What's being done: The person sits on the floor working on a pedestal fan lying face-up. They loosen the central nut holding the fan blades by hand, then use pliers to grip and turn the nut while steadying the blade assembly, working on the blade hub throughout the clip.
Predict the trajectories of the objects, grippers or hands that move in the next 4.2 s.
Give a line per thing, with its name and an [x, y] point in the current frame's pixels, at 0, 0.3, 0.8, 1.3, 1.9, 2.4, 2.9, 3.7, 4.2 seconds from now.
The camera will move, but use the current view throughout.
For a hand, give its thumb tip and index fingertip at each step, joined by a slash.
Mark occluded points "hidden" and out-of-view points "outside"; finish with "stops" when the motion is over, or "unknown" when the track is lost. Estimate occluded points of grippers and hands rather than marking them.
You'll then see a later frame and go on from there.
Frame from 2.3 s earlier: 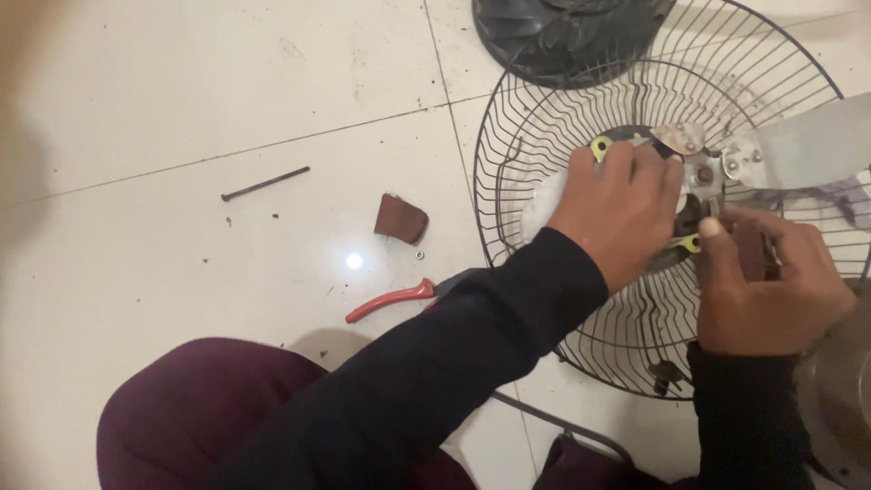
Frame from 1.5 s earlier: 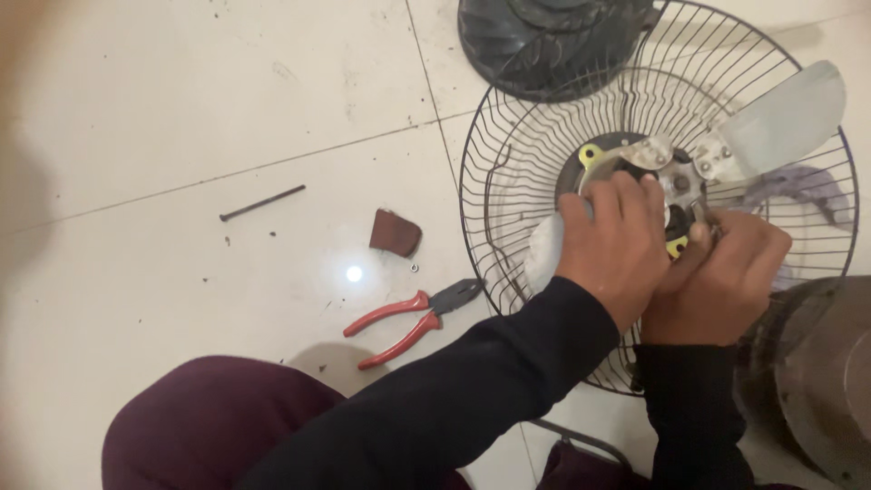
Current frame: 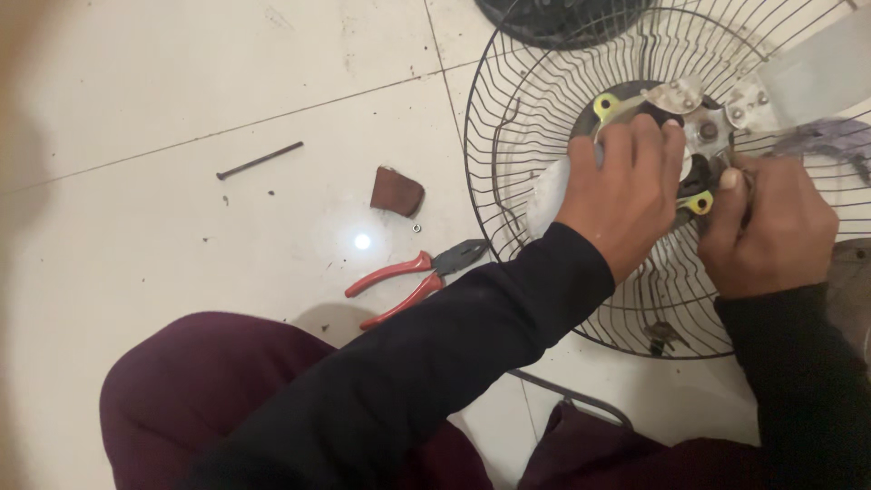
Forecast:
narrow folded brown sandpaper strip: [747, 195] [755, 190] [756, 203] [757, 217] [766, 219] [773, 187] [775, 184] [773, 193] [778, 387]
left hand: [651, 174]/[662, 119] [650, 172]/[664, 115] [651, 174]/[662, 121] [656, 180]/[671, 117] [651, 183]/[671, 118] [652, 184]/[683, 118] [643, 183]/[693, 115] [640, 181]/[692, 113] [671, 179]/[706, 116]
right hand: [732, 173]/[738, 178] [743, 181]/[744, 191] [734, 177]/[741, 177] [729, 191]/[747, 182] [729, 184]/[747, 188] [724, 204]/[766, 202] [737, 199]/[742, 209] [724, 201]/[740, 207] [798, 350]/[784, 366]

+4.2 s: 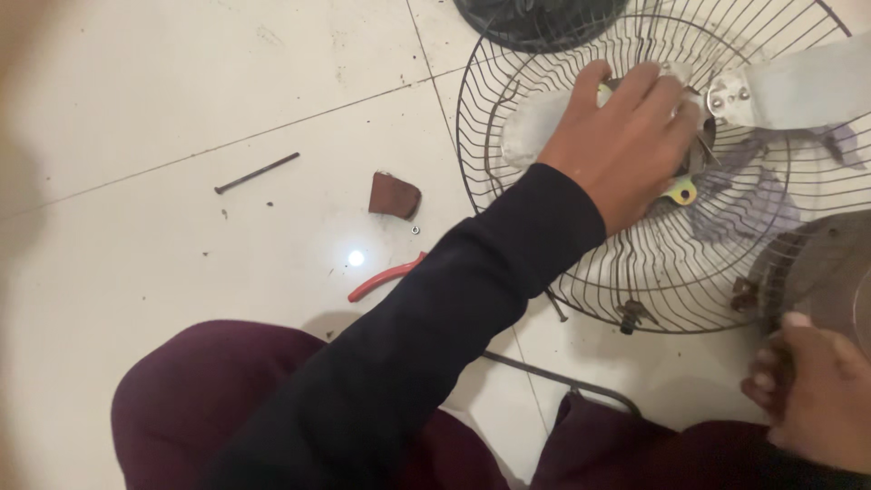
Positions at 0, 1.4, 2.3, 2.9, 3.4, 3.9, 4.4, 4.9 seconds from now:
red-handled pliers: hidden [441, 266] [599, 335] [805, 350] [852, 187] [735, 186] stops
narrow folded brown sandpaper strip: [777, 365] [643, 340] stops
left hand: [658, 168]/[686, 105] [439, 262]/[416, 235] [577, 272]/[543, 305] [767, 255]/[753, 254] [566, 196]/[537, 159] [520, 213]/[485, 154] [524, 217]/[490, 160] [538, 219]/[499, 168]
right hand: [792, 327]/[780, 344] [449, 263]/[428, 273] [560, 378]/[538, 362] [740, 344]/[705, 241] [806, 229]/outside [682, 208]/[776, 180] [671, 197]/[777, 194] [669, 193]/[780, 194]

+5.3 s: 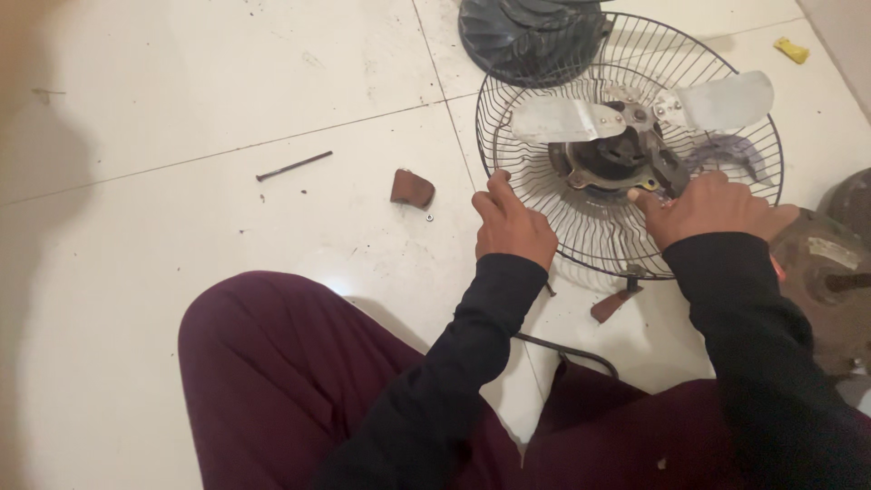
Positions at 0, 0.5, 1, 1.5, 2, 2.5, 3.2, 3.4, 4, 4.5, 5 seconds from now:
red-handled pliers: [675, 177] [688, 184] [681, 193] [670, 197] [666, 215] [649, 195] [644, 206] [642, 203] [641, 196] [643, 195] [643, 186]
left hand: [532, 217]/[503, 175] [545, 207]/[500, 168] [691, 279]/[684, 327] [677, 233]/[733, 272] [725, 285]/[715, 285] [713, 250]/[694, 291] [645, 247]/[625, 248] [623, 226]/[614, 251] [612, 226]/[616, 245] [619, 222]/[626, 245] [614, 216]/[627, 246]
right hand: [637, 198]/[701, 214] [647, 205]/[716, 227] [639, 210]/[705, 234] [620, 199]/[667, 233] [622, 202]/[656, 226] [627, 187]/[642, 221] [649, 229]/[657, 218] [650, 227]/[660, 214] [652, 217]/[662, 205] [646, 209]/[650, 214] [664, 187]/[605, 189]

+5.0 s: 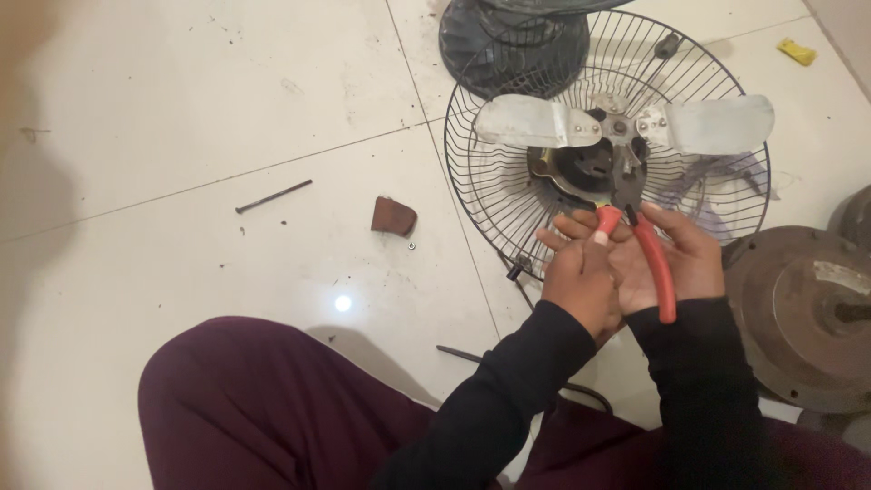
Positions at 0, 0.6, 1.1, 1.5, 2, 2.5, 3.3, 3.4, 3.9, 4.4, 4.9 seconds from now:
red-handled pliers: [626, 208] [600, 205] [604, 214] [603, 217] [593, 206] [595, 200] [597, 204] [596, 201] [594, 209] [598, 192] [605, 192]
fan assembly with metal blades and wire guard: [606, 148] [605, 146] [607, 155] [604, 153] [594, 138] [596, 136] [593, 137] [591, 137] [586, 140] [593, 135] [593, 136]
left hand: [598, 239]/[614, 269] [589, 233]/[566, 308] [550, 205]/[616, 260] [543, 241]/[568, 254] [531, 233]/[558, 249] [530, 218]/[563, 228] [601, 179]/[608, 232] [586, 177]/[600, 232] [578, 209]/[560, 237] [576, 201]/[549, 239] [583, 194]/[578, 240]
right hand: [645, 212]/[586, 212] [627, 181]/[569, 210] [636, 191]/[579, 224] [652, 190]/[579, 232] [604, 185]/[574, 219] [610, 200]/[559, 207] [626, 197]/[558, 237] [622, 194]/[564, 233] [590, 230]/[578, 242] [598, 211]/[603, 240] [620, 206]/[620, 234]

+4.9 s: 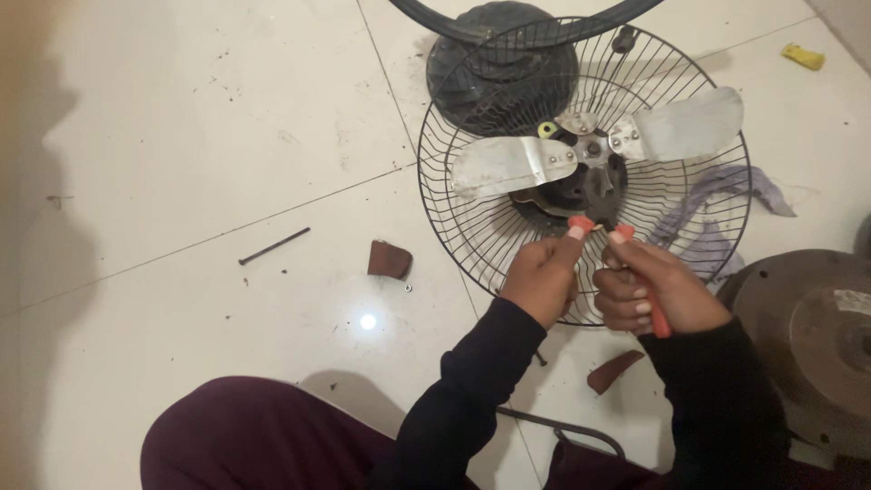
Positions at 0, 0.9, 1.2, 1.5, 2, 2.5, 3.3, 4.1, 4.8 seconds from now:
red-handled pliers: [600, 225] [606, 223] [608, 227] [611, 222] [610, 226] [610, 225] [606, 229] [593, 238] [604, 242]
left hand: [577, 229]/[578, 274] [546, 235]/[597, 263] [558, 236]/[602, 289] [575, 240]/[617, 322] [606, 254]/[570, 300] [611, 218]/[622, 254] [597, 216]/[632, 235] [596, 225]/[607, 254] [597, 244]/[574, 278]
right hand: [617, 238]/[620, 268] [629, 224]/[568, 232] [634, 224]/[576, 238] [628, 220]/[576, 238] [636, 216]/[593, 238] [658, 206]/[586, 247] [620, 225]/[593, 245] [585, 273]/[576, 287] [621, 302]/[634, 323]

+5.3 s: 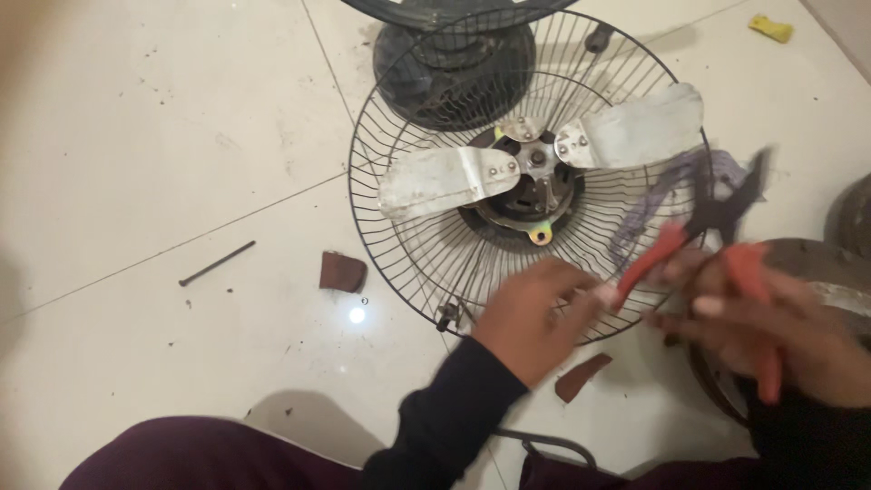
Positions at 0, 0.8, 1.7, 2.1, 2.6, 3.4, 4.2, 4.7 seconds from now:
red-handled pliers: [708, 234] [661, 249] [643, 209] [648, 183] [642, 181] [677, 236] [692, 228] [708, 212]
fan assembly with metal blades and wire guard: [531, 177] [528, 178] [544, 174] [542, 174] [541, 176] [549, 177] stops
left hand: [609, 296]/[590, 257] [531, 263]/[513, 258] [432, 131]/[453, 133] [439, 147]/[462, 144] [459, 153]/[476, 150] [448, 148]/[472, 162] [521, 160]/[549, 183] [518, 157]/[549, 177]
right hand: [702, 297]/[681, 291] [660, 293]/[633, 273] [653, 245]/[681, 245] [662, 222]/[700, 217] [644, 204]/[705, 199] [660, 268]/[673, 285] [691, 260]/[706, 276] [705, 229]/[742, 270]

